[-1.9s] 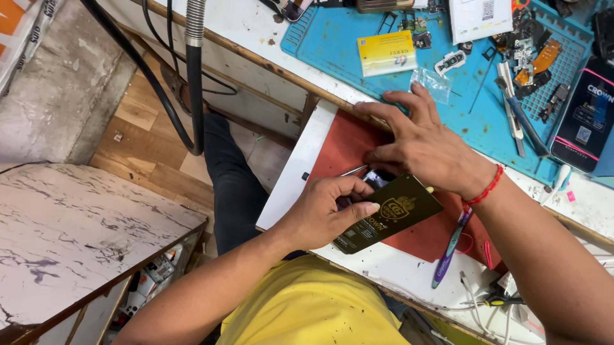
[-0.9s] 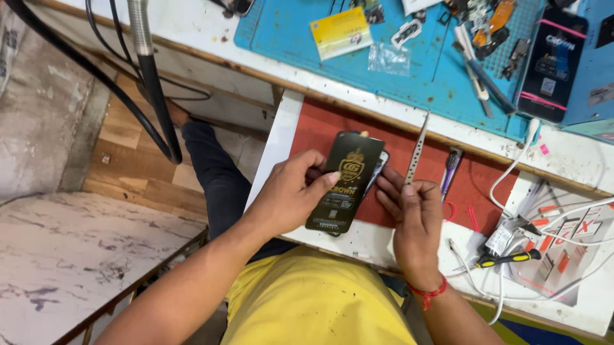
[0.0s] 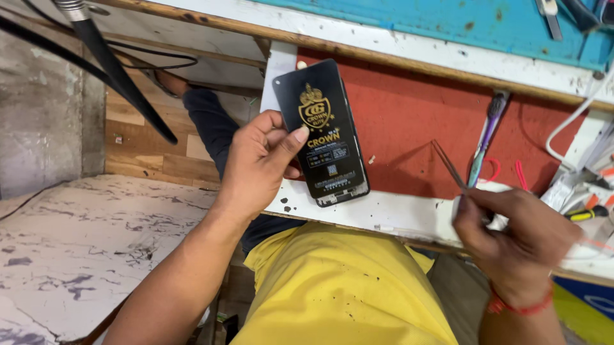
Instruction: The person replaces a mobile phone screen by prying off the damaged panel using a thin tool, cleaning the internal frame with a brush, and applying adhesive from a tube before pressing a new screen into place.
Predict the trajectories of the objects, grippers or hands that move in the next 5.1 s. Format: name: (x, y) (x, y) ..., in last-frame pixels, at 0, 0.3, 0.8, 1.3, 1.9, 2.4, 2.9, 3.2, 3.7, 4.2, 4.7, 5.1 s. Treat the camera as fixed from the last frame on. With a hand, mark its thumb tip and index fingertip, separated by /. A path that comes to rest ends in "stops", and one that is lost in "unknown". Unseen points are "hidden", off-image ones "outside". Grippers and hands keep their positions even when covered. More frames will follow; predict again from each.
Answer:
open phone body frame: (336, 153) (336, 153) (337, 157) (334, 154) (334, 151) (334, 150) (332, 151) (331, 147) (337, 139) (339, 121) (330, 96) (327, 94)
metal tweezers: (455, 175) (469, 218) (401, 252) (411, 246) (413, 245) (400, 243) (399, 223) (399, 209) (406, 189) (406, 181) (405, 147) (388, 121)
right hand: (473, 194)/(476, 190) (445, 193)/(436, 189) (376, 219)/(386, 220) (375, 211)/(383, 214) (377, 210)/(387, 216) (372, 206)/(380, 209) (368, 191)/(376, 192) (371, 181)/(376, 179) (368, 156)/(372, 153) (372, 143)/(377, 139) (365, 105)/(369, 98) (356, 81)/(359, 70)

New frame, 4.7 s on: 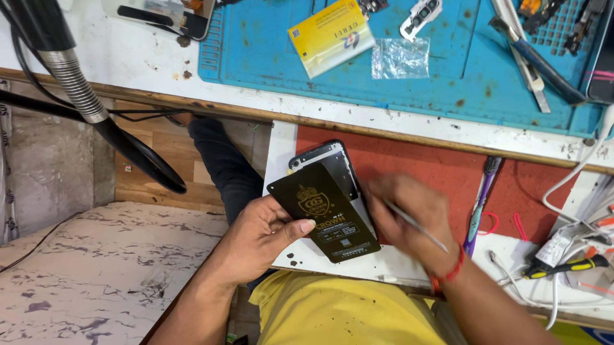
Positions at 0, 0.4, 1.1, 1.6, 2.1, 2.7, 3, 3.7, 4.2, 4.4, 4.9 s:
phone screen panel with gold Crown print: (323, 212) (322, 210) (315, 200) (317, 199) (316, 203) (325, 205) (326, 203) (326, 203) (323, 206) stops
open phone body frame: (336, 180) (333, 176) (331, 174) (331, 177) (338, 183) (361, 201) (356, 215) (352, 225) (349, 228) stops
metal tweezers: (409, 220) (391, 192) (376, 178) (383, 184) (477, 223) (532, 216) stops
purple and teal toothbrush: (480, 211) (480, 211) (480, 211) (480, 211) (480, 211) (479, 215) (463, 246) (409, 239) (408, 244) (410, 251) (406, 263)
left hand: (308, 225)/(318, 213) (308, 221)/(315, 216) (301, 209)/(310, 196) (303, 207)/(310, 197) (307, 214)/(317, 212) (310, 217)/(312, 202) (309, 215)/(311, 197) (310, 212)/(316, 195) (306, 218)/(313, 202) (304, 217)/(312, 201) (309, 221)/(317, 203)
right hand: (369, 194)/(373, 192) (360, 169)/(363, 163) (342, 156)/(344, 149) (347, 156)/(352, 156) (442, 201)/(444, 208) (485, 252)/(502, 238) (479, 292)/(480, 271) (442, 271)/(404, 257) (420, 288)/(387, 268) (415, 290)/(377, 270) (420, 303)/(395, 278)

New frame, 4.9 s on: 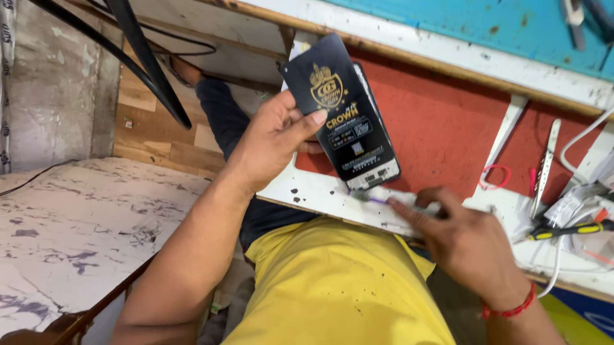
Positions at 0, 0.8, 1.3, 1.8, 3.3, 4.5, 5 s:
phone screen panel with gold Crown print: (338, 107) (337, 105) (342, 107) (341, 113) (333, 124) (349, 107) (358, 107)
open phone body frame: (363, 130) (369, 113) (373, 106) (366, 97) (354, 99) (374, 86) (365, 117)
purple and teal toothbrush: (411, 206) (495, 145) (481, 72) (474, 16) outside (530, 18) (455, 83)
left hand: (323, 115)/(332, 103) (323, 112)/(331, 97) (324, 114)/(335, 99) (327, 121)/(332, 118) (320, 136)/(321, 134) (333, 117)/(340, 101) (349, 110)/(346, 110)
right hand: (426, 222)/(403, 194) (461, 196)/(444, 178) (447, 139)/(425, 110) (440, 120)/(408, 84) (426, 119)/(406, 79) (451, 126)/(463, 102) (399, 133)/(402, 111)

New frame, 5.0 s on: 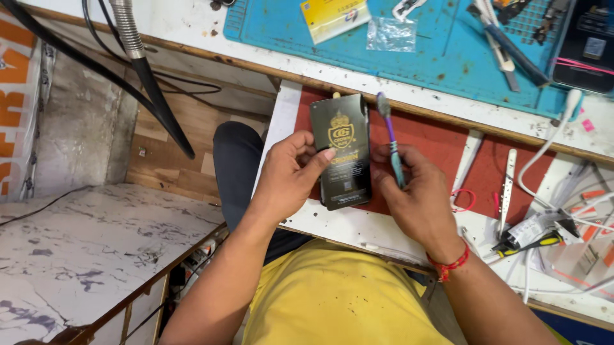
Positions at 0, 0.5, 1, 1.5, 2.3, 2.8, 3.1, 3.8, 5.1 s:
phone screen panel with gold Crown print: (341, 150) (328, 155) (315, 171) (308, 174) (355, 178) (305, 232) (301, 236) (302, 236) (310, 242)
open phone body frame: (347, 158) (328, 160) (314, 176) (307, 178) (355, 178) (344, 184) (348, 180) (349, 178) (353, 170)
purple and teal toothbrush: (393, 149) (378, 181) (321, 131) (315, 137) (396, 170) (449, 162) (347, 205) (363, 184) (439, 168)
left hand: (333, 153)/(331, 152) (320, 151)/(311, 142) (313, 145)/(303, 128) (320, 167)/(297, 136) (364, 205)/(351, 151) (330, 243)/(293, 180) (328, 240)/(290, 187) (329, 243)/(298, 187) (337, 238)/(307, 184)
right hand: (376, 173)/(380, 154) (354, 207)/(357, 184) (361, 164)/(287, 102) (345, 160)/(271, 112) (398, 188)/(372, 138) (444, 170)/(438, 150) (361, 227)/(330, 181) (377, 203)/(350, 165) (451, 184)/(419, 159)

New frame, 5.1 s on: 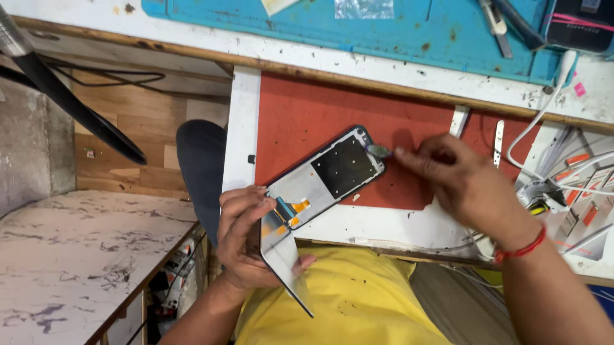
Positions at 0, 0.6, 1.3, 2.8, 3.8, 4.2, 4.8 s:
phone screen panel with gold Crown print: (286, 268) (291, 269) (282, 256) (302, 236) (322, 214) (299, 239) (294, 241)
open phone body frame: (324, 178) (321, 183) (337, 189) (346, 182) (332, 182) (331, 186) (336, 181)
purple and teal toothbrush: (417, 160) (408, 148) (385, 202) (360, 183) (417, 187) (389, 172) (413, 166)
left hand: (316, 256)/(274, 203) (316, 258)/(271, 205) (310, 257)/(281, 188) (326, 248)/(291, 181) (325, 236)/(288, 176) (314, 246)/(267, 183) (315, 248)/(271, 184)
right hand: (431, 175)/(396, 153) (430, 171)/(392, 147) (395, 223)/(370, 196) (347, 215)/(335, 146) (387, 208)/(401, 146) (389, 197)/(380, 158) (409, 196)/(394, 151)

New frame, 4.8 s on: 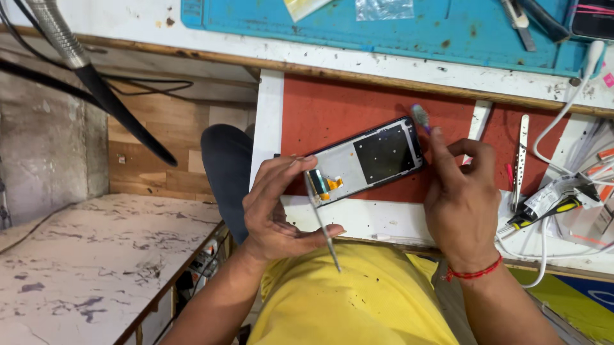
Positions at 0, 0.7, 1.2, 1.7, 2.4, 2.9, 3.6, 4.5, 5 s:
phone screen panel with gold Crown print: (323, 220) (322, 222) (320, 221) (326, 222) (321, 226) (336, 210) (364, 143) (394, 153) (369, 169)
open phone body frame: (363, 162) (362, 158) (360, 157) (357, 158) (360, 158) (366, 174) (382, 178) (355, 159) (343, 152)
purple and teal toothbrush: (437, 149) (394, 163) (429, 142) (456, 169) (445, 171) (368, 232) (380, 232) (480, 179) hidden
left hand: (343, 229)/(301, 165) (342, 229)/(303, 162) (343, 228)/(301, 163) (342, 228)/(303, 163) (341, 229)/(302, 165) (347, 229)/(317, 158) (374, 199)/(337, 114) (382, 202)/(357, 115) (365, 179)/(372, 120)
right hand: (434, 180)/(417, 133) (416, 185)/(392, 142) (441, 168)/(417, 129) (472, 180)/(438, 156) (454, 188)/(414, 174) (385, 247)/(358, 236) (386, 250)/(363, 228) (479, 198)/(504, 180) (397, 195)/(388, 135)

